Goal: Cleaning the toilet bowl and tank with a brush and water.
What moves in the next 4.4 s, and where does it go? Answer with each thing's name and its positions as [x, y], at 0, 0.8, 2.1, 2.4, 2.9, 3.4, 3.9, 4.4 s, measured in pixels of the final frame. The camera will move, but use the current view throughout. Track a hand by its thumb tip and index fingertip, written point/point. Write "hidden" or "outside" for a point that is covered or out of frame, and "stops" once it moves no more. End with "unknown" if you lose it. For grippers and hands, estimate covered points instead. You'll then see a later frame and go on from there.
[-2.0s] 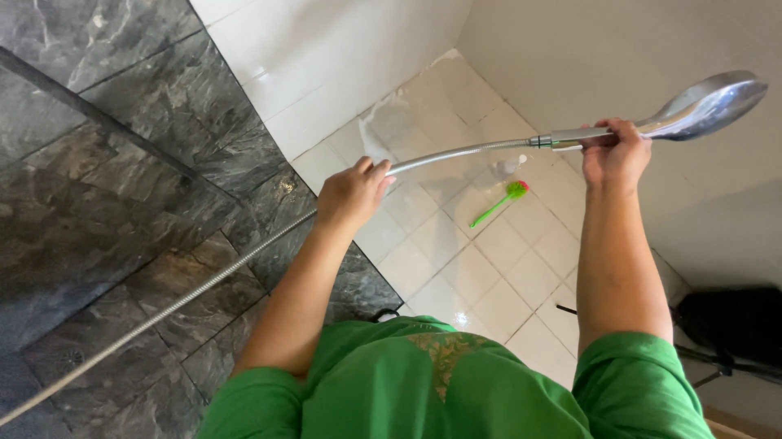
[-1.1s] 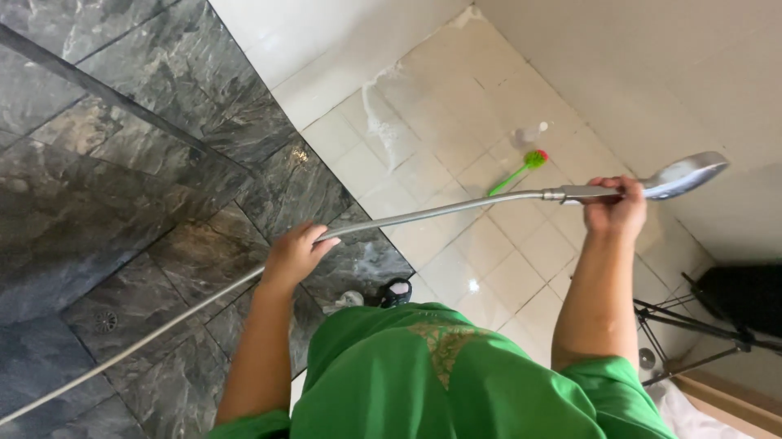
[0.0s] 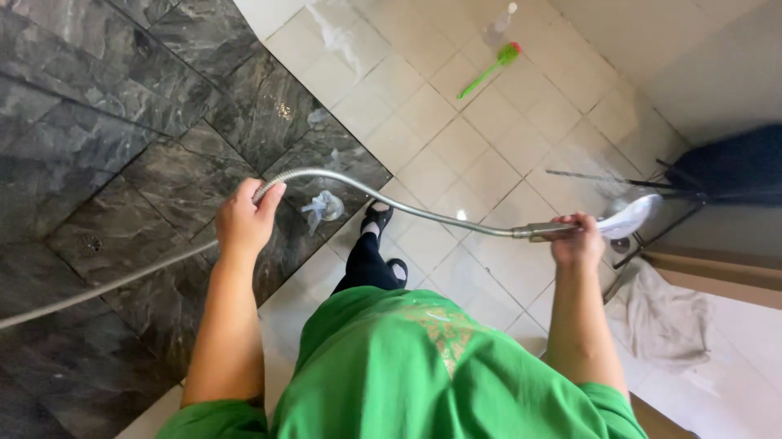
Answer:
chrome handheld shower head: [615, 223] [570, 223] [417, 115] [446, 64] outside outside outside outside
flexible metal shower hose: [266, 185] [312, 236] [248, 54] [219, 62] [264, 40] [276, 76] [294, 88] [325, 1]
left hand: [284, 189]/[267, 194] [310, 242]/[300, 227] [329, 87]/[332, 73] [363, 38]/[372, 33] outside outside outside [340, 12]/[317, 11]
right hand: [582, 215]/[579, 216] [533, 217]/[530, 219] [484, 93]/[473, 89] outside outside outside outside outside

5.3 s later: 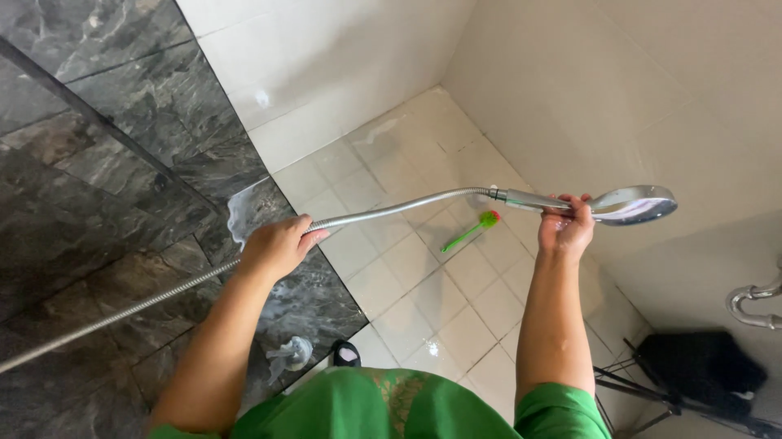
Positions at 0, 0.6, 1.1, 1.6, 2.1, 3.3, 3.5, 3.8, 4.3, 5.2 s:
chrome handheld shower head: [613, 206] [585, 189] [538, 205] [631, 213] [603, 219] [472, 200] [495, 210] [464, 205] [411, 208] [510, 424]
flexible metal shower hose: [238, 262] [231, 265] [206, 291] [257, 277] [233, 289] [189, 316] [184, 325] [159, 333] [74, 366] [70, 415]
left hand: [324, 232]/[305, 232] [321, 239]/[303, 238] [292, 262]/[271, 262] [269, 284]/[252, 284] [246, 292]/[223, 298] [208, 312]/[190, 328] [204, 319]/[192, 334] [173, 326]/[168, 349] [76, 379]/[92, 399] outside/[65, 438]
right hand: [575, 199]/[587, 195] [551, 187]/[557, 187] [517, 207]/[515, 208] [621, 201]/[606, 213] [589, 205]/[579, 216] [455, 209]/[458, 210] [471, 207]/[470, 214] [443, 213]/[448, 216] [394, 215]/[397, 219] [493, 415]/[490, 419]

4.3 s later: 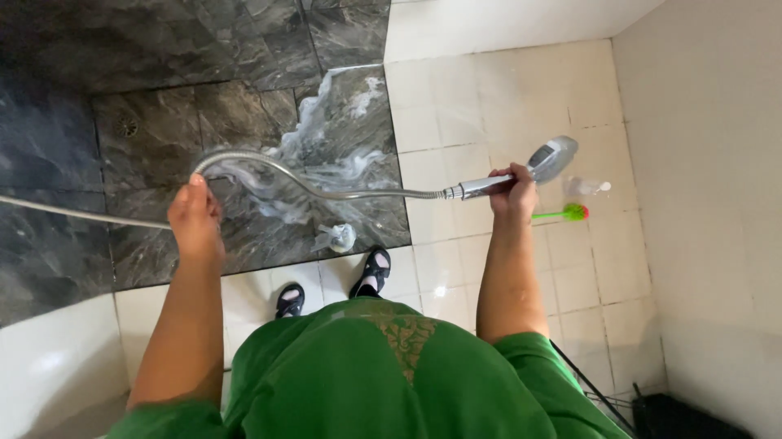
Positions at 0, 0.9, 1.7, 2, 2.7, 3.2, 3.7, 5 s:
chrome handheld shower head: [540, 167] [533, 405] [487, 383] [478, 377] [514, 423] outside [528, 408] [469, 298]
flexible metal shower hose: [202, 166] [189, 207] [122, 244] [99, 232] [144, 236] [164, 248] [160, 244] [113, 226]
left hand: [200, 178]/[207, 201] [171, 220]/[179, 223] [105, 252]/[107, 247] [81, 242]/[86, 241] [127, 242]/[122, 243] [151, 252]/[142, 252] [152, 246]/[144, 246] [120, 225]/[103, 225]
right hand: [517, 165]/[518, 170] [522, 390]/[515, 390] [474, 375]/[472, 379] [461, 365]/[458, 367] [489, 399]/[486, 404] [513, 414]/[506, 420] [500, 379]/[500, 386] [446, 294]/[453, 297]

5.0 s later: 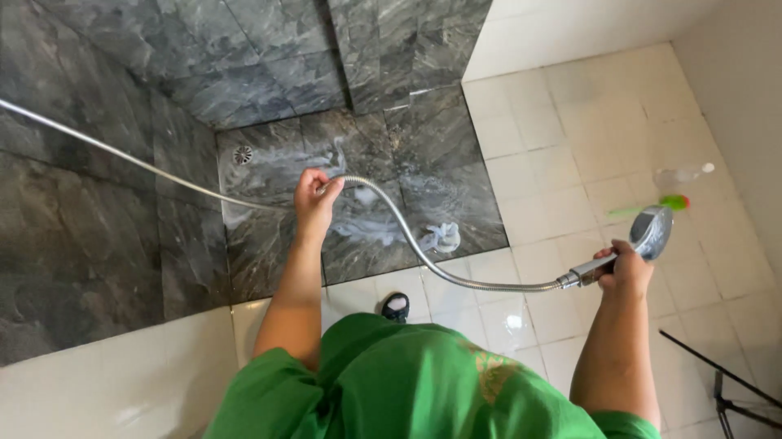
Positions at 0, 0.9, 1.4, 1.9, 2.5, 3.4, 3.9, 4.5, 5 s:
chrome handheld shower head: [643, 240] [699, 146] [608, 95] [519, 183] [598, 318] [531, 193] outside [560, 12] [551, 26]
flexible metal shower hose: [332, 182] [387, 214] [465, 187] [479, 292] [484, 205] [459, 175] [498, 125] [477, 166] [478, 138]
left hand: [338, 180]/[324, 181] [395, 217]/[385, 206] [439, 346]/[421, 345] outside [677, 438]/outside [741, 425]/[725, 427] [748, 395]/[731, 397] [744, 407]/[725, 404] [765, 432]/[744, 429]
right hand: [615, 241]/[622, 244] [704, 141]/[678, 159] [624, 88]/[609, 115] [540, 190]/[528, 190] [603, 296]/[581, 319] [550, 178]/[534, 174] outside [576, 6]/[557, 36] [567, 26]/[543, 36]

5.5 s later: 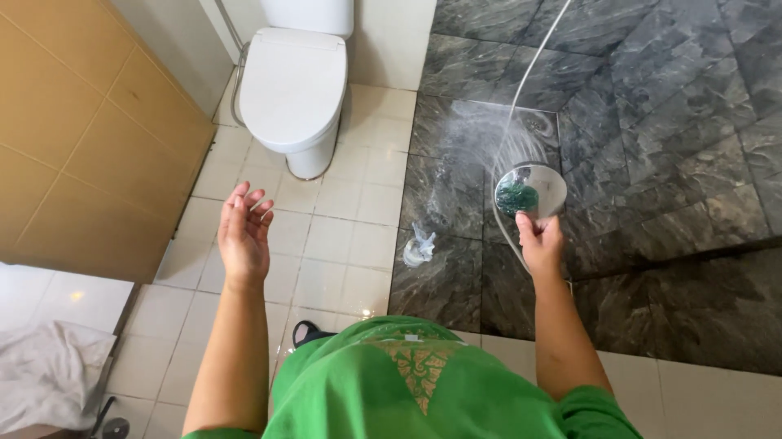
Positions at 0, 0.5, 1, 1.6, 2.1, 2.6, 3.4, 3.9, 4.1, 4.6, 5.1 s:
chrome handheld shower head: [532, 201] [457, 210] [437, 208] [438, 195] [453, 202] [622, 208] [590, 224] [598, 204] [604, 199] [413, 90] [426, 40]
flexible metal shower hose: [511, 116] [539, 132] [511, 112] [552, 68] [528, 79] [539, 122] [505, 115] [524, 145] [521, 140] [486, 42] [480, 5]
left hand: [237, 201]/[246, 185] [227, 216]/[238, 203] [242, 207]/[255, 196] [259, 199]/[273, 189] [275, 188]/[291, 180] [248, 186]/[270, 180] [252, 172]/[273, 165] [240, 154]/[262, 153] [235, 133]/[257, 134] [203, 30]/[222, 36] outside
right hand: [521, 217]/[531, 223] [458, 227]/[478, 204] [440, 229]/[452, 186] [443, 216]/[450, 169] [456, 220]/[466, 177] [612, 215]/[601, 220] [582, 230]/[569, 227] [592, 215]/[583, 215] [596, 210]/[589, 209] [413, 120]/[441, 102] [423, 72]/[455, 60]

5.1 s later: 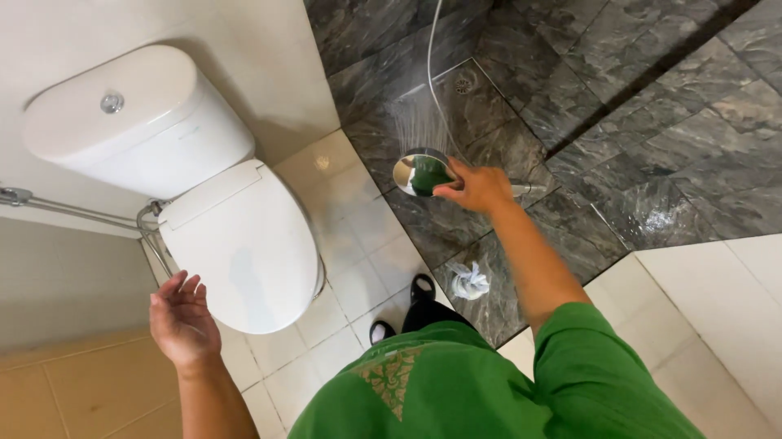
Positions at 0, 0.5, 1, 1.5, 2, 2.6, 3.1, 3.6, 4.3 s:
chrome handheld shower head: [430, 174] [449, 124] [497, 76] outside outside outside outside outside hidden
flexible metal shower hose: [431, 79] [453, 58] [437, 44] [459, 38] outside outside outside outside outside
left hand: [151, 301]/[174, 282] [212, 144]/[224, 135] [287, 45]/[293, 41] outside outside outside outside outside [486, 83]/[506, 61]
right hand: [436, 195]/[451, 154] [451, 148]/[462, 119] [493, 102]/[509, 98] [566, 12]/[549, 32] outside outside outside outside [511, 100]/[529, 89]

